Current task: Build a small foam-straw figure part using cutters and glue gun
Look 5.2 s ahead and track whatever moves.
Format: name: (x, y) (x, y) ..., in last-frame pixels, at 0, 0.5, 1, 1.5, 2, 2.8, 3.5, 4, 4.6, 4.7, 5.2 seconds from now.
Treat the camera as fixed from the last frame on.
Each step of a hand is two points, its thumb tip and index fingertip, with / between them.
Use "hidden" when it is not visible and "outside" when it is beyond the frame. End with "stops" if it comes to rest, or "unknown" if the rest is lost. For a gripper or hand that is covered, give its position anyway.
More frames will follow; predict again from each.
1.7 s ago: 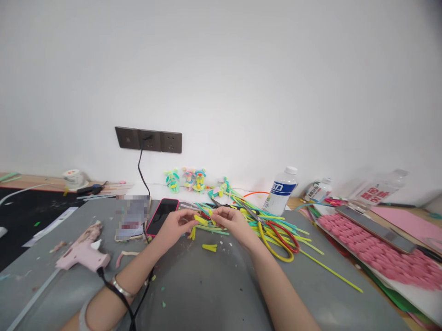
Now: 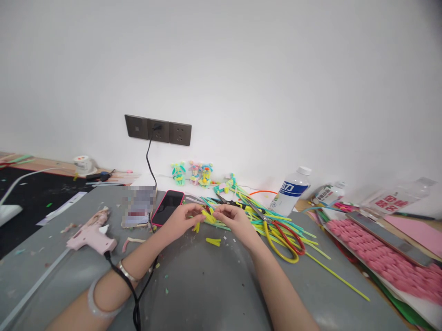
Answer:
left hand: (209, 217)/(207, 216) (209, 216)/(206, 218) (207, 217)/(206, 217) (207, 216)/(205, 216) (207, 216)/(205, 216) (207, 215)/(205, 215) (207, 214)/(204, 215) (206, 213)/(204, 214) (202, 210)/(201, 207) (201, 209)/(201, 208) (202, 212)/(201, 211)
right hand: (212, 212)/(215, 217) (210, 214)/(214, 219) (209, 215)/(213, 219) (211, 213)/(213, 217) (209, 214)/(213, 218) (209, 213)/(212, 218) (209, 212)/(212, 218) (208, 212)/(212, 217) (213, 209)/(211, 206) stops

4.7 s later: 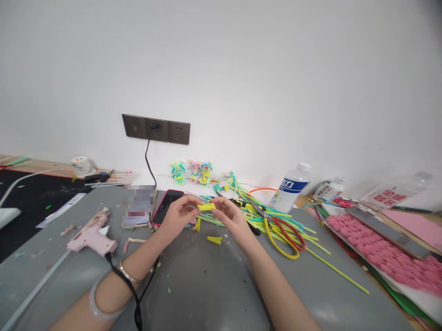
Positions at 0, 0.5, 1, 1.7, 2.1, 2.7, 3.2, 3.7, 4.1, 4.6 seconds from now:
thick yellow figure part: (206, 207) (207, 209) (208, 209) (206, 211) (206, 211) (205, 212) (207, 212) (206, 212) (204, 214) (210, 224)
left hand: (202, 208)/(202, 206) (202, 211)/(202, 209) (206, 216)/(204, 205) (203, 213)/(204, 210) (204, 213)/(204, 210) (203, 216)/(204, 213) (205, 215)/(205, 210) (204, 216)/(206, 211) (202, 217)/(204, 211) (208, 226)/(212, 221)
right hand: (213, 209)/(211, 205) (212, 210)/(210, 208) (211, 211)/(212, 207) (210, 213)/(211, 211) (209, 214)/(211, 212) (209, 215)/(210, 215) (210, 214)/(211, 213) (210, 215)/(210, 213) (217, 212)/(210, 208) (213, 220)/(213, 220)

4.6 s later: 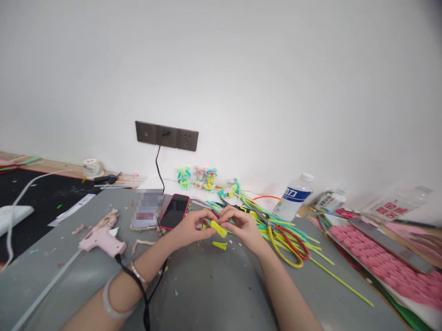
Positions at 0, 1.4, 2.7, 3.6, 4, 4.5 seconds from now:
thick yellow figure part: (218, 228) (219, 240) (219, 235) (216, 223) (213, 216) (211, 210)
left hand: (216, 231)/(219, 226) (220, 243)/(222, 242) (219, 237)/(218, 236) (217, 225)/(216, 220) (213, 218)/(213, 213) (211, 213)/(209, 210)
right hand: (221, 224)/(221, 225) (222, 234)/(225, 239) (222, 228)/(222, 231) (228, 215)/(227, 214) (218, 224)/(222, 220) (215, 225)/(217, 224)

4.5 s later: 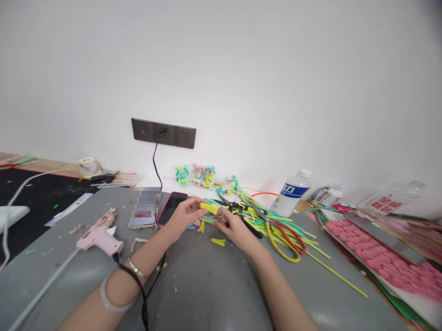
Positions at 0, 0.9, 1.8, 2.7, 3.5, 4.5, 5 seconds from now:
pink hot glue gun: (99, 236) (99, 236) (211, 193) (232, 215) (233, 214) (235, 215) (248, 206)
thick yellow figure part: (209, 208) (204, 205) hidden (202, 203) stops
right hand: (214, 222)/(216, 221) (92, 266)/(98, 240) (208, 200)/(196, 195) (233, 224)/(224, 229) (232, 223)/(224, 230) (235, 224)/(225, 228) (257, 209)/(243, 219)

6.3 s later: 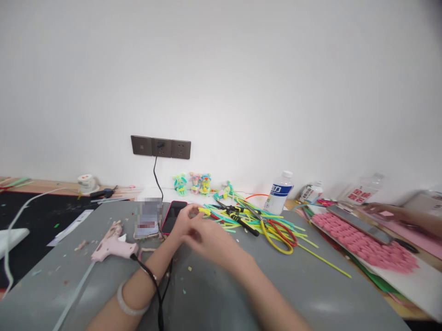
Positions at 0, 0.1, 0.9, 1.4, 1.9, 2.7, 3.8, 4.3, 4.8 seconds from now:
thick yellow figure part: (204, 211) (204, 211) (202, 207) (202, 207) (203, 207) (203, 208) (210, 216) stops
small folded yellow straw piece: (203, 231) (203, 231) (204, 234) (220, 217) (219, 215) (222, 213) (223, 212) (219, 214) (217, 217)
left hand: (206, 213)/(202, 211) (205, 213)/(202, 210) (202, 209)/(200, 207) (202, 209)/(200, 208) (203, 209)/(201, 207) (204, 210)/(202, 209) (212, 218)/(209, 216) (214, 221)/(210, 220) (214, 222)/(210, 220)
right hand: (186, 239)/(186, 239) (213, 235)/(212, 239) (206, 235)/(205, 233) (215, 222)/(216, 223) (219, 216)/(221, 216) (221, 212)/(219, 213) (221, 213)/(221, 214) (219, 216)/(221, 215) (218, 217)/(220, 218)

